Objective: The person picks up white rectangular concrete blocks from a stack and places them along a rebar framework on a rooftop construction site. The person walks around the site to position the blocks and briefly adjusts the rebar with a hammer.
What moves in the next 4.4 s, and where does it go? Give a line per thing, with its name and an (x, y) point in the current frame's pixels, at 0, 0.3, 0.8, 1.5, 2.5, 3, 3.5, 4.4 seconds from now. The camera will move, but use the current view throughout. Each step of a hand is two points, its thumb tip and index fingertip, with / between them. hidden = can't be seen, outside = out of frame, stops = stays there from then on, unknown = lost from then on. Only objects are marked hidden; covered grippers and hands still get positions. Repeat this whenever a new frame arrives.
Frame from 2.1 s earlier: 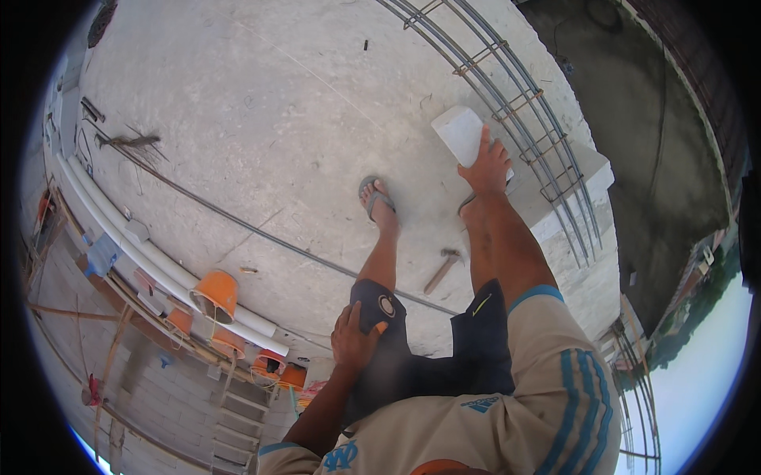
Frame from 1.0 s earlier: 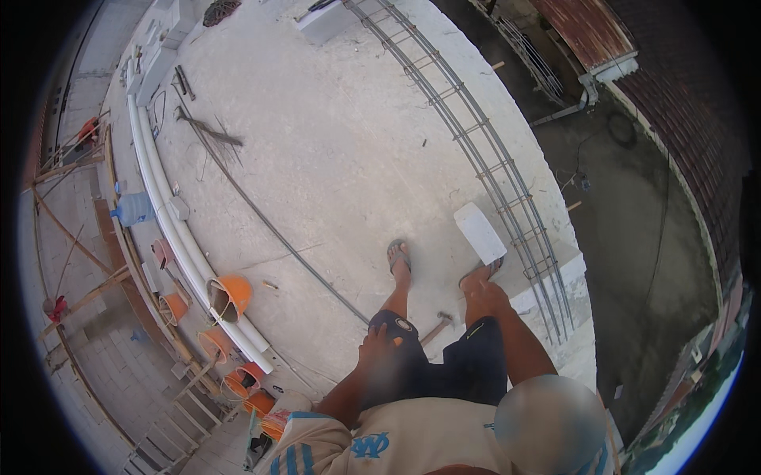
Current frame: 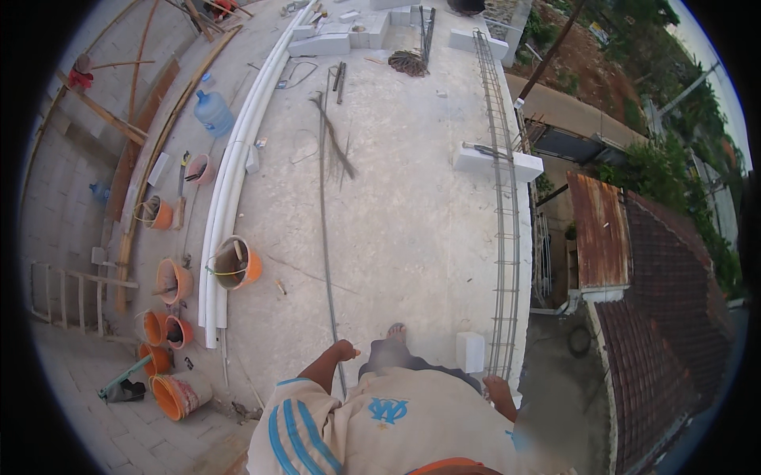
left hand: (362, 354)/(352, 358) (358, 355)/(350, 360) (346, 341)/(340, 348) (322, 258)/(320, 262) (319, 72)/(318, 80) (368, 144)/(375, 152) (340, 83)/(342, 93) (345, 49)/(345, 54)
right hand: (485, 381)/(488, 379) (477, 376)/(484, 366) (497, 334)/(501, 333) (472, 228)/(473, 234) (453, 108)/(454, 113) (431, 40)/(432, 44) (420, 42)/(423, 45) (432, 16)/(434, 21)

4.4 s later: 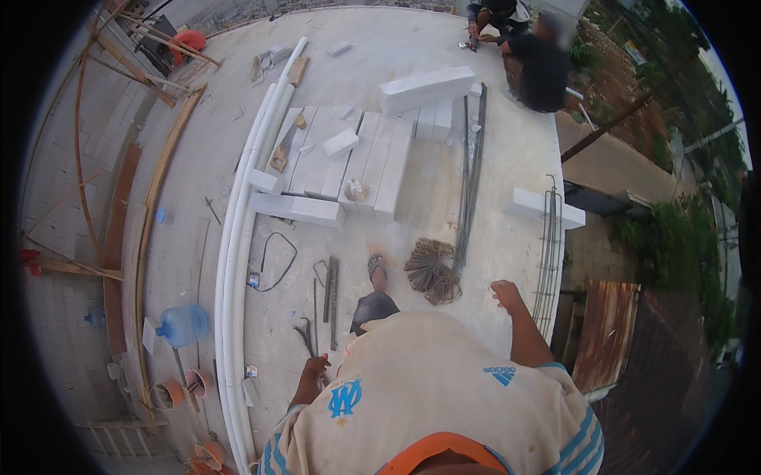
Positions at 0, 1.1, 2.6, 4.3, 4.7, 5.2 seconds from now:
long white concrete block: (426, 90) (426, 90) (426, 90) (429, 97) stops
left hand: (327, 356)/(330, 364) (353, 227)/(350, 235) (363, 129)/(366, 140) (379, 107)/(389, 116) (376, 112)/(384, 127) (368, 132)/(378, 142)
right hand: (492, 289)/(491, 290) (485, 170)/(484, 175) (481, 101)/(485, 107) (474, 83)/(471, 91) (486, 89)/(482, 98) (469, 71)/(466, 80)

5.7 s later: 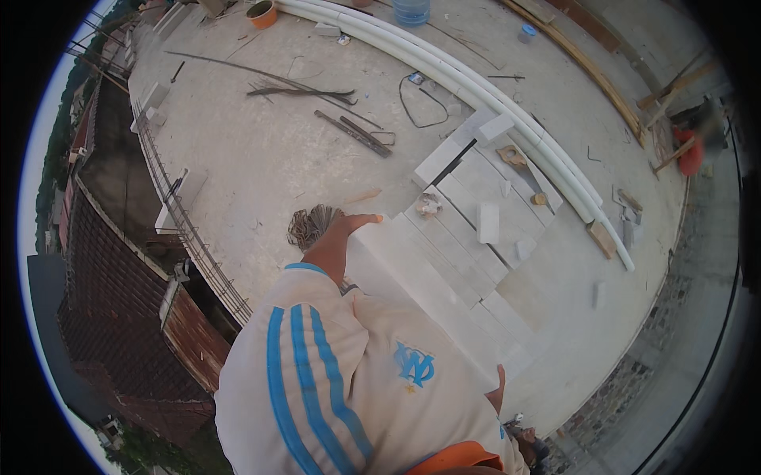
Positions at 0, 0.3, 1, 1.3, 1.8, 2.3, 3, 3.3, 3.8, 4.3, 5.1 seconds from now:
long white concrete block: (422, 297) (416, 287) (383, 257) (343, 217) (297, 157) (252, 118) (194, 90) (185, 80) (175, 52) (172, 39) (172, 18)
left hand: (378, 211)/(377, 220) (345, 227)/(346, 236) (285, 259)/(300, 260) (262, 236)/(277, 237) (231, 220)/(246, 215) (196, 192)/(212, 191) (157, 141)/(168, 139) (151, 131)/(162, 131) (143, 96)/(151, 96) (146, 70)/(152, 69) (146, 45)/(152, 46)
right hand: (482, 381)/(497, 367) (523, 328)/(510, 325) (496, 219)/(487, 222) (454, 160)/(452, 162) (365, 68)/(372, 79) (296, 43)/(301, 56) (229, 29)/(235, 37) (213, 27)/(219, 34) (199, 12)/(205, 16) (197, 2)/(202, 5) outside

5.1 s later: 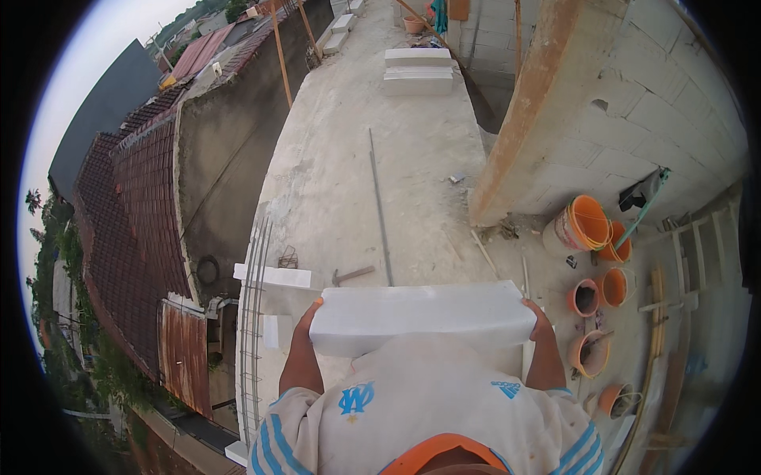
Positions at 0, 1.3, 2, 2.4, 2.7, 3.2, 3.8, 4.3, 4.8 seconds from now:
long white concrete block: (421, 315) (405, 136) (412, 81) (412, 71) (419, 69) (418, 80) (418, 76) stops
left hand: (321, 299)/(334, 302) (329, 126)/(336, 139) (357, 67)/(363, 76) (363, 51)/(367, 60) (371, 51)/(374, 61) (373, 60)/(379, 70) (377, 68)/(369, 78) (383, 58)/(374, 68) (400, 49)/(398, 54)
right hand: (526, 301)/(516, 303) (462, 93)/(462, 107) (468, 64)/(468, 75) (462, 54)/(461, 63) (464, 54)/(462, 62) (457, 64)/(457, 70) (451, 69)/(458, 73) (439, 81)/(443, 89) (395, 83)/(396, 92)

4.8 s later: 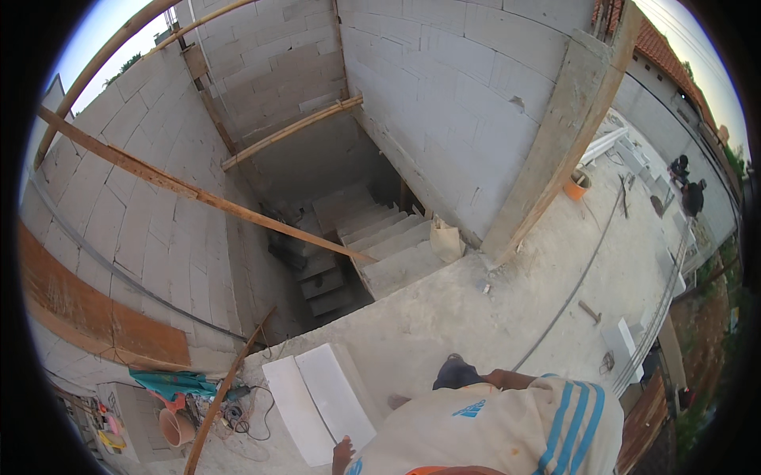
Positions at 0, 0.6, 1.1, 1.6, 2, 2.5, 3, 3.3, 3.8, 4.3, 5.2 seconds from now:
left hand: (348, 436)/(348, 437) (399, 380)/(396, 386) (406, 310)/(396, 315) (462, 284)/(456, 287) (499, 283)/(489, 292) (542, 255)/(534, 259) (564, 222)/(557, 228) (573, 227)/(569, 235) (575, 222)/(571, 231) (561, 198)/(556, 202) (595, 235)/(597, 242)
right hand: (479, 385)/(480, 381) (536, 356)/(536, 359) (527, 368)/(523, 373) (547, 363)/(539, 370) (593, 337)/(588, 344) (606, 304)/(602, 312) (618, 268)/(615, 275) (629, 228)/(627, 234) (622, 229)/(620, 235) (616, 194)/(614, 201) (613, 185)/(609, 185)

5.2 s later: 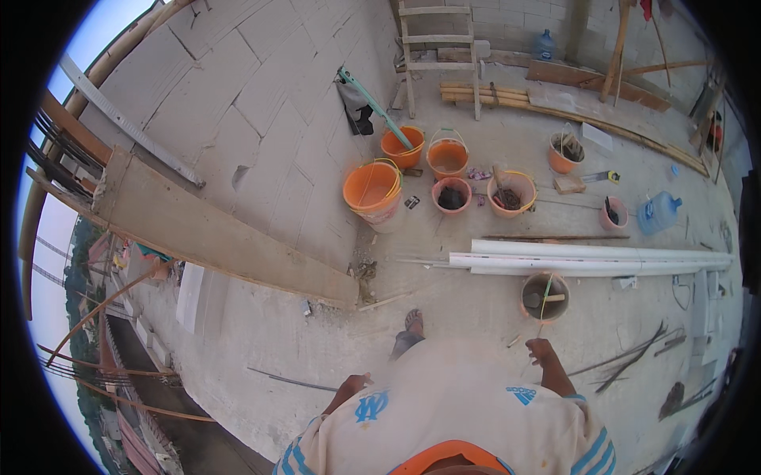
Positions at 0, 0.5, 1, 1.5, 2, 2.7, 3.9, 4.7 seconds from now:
left hand: (371, 374)/(372, 381) (383, 340)/(381, 343) (384, 347)/(383, 351) (377, 352)/(376, 357) (388, 358)/(384, 364) (373, 364)/(369, 364) (366, 326)/(362, 333) (382, 282)/(376, 283)
right hand: (527, 354)/(526, 348) (516, 372)/(515, 368) (522, 368)/(520, 367) (522, 367)/(522, 366) (529, 365)/(527, 361) (516, 366)/(514, 363) (510, 370)/(507, 368) (474, 384)/(468, 388)

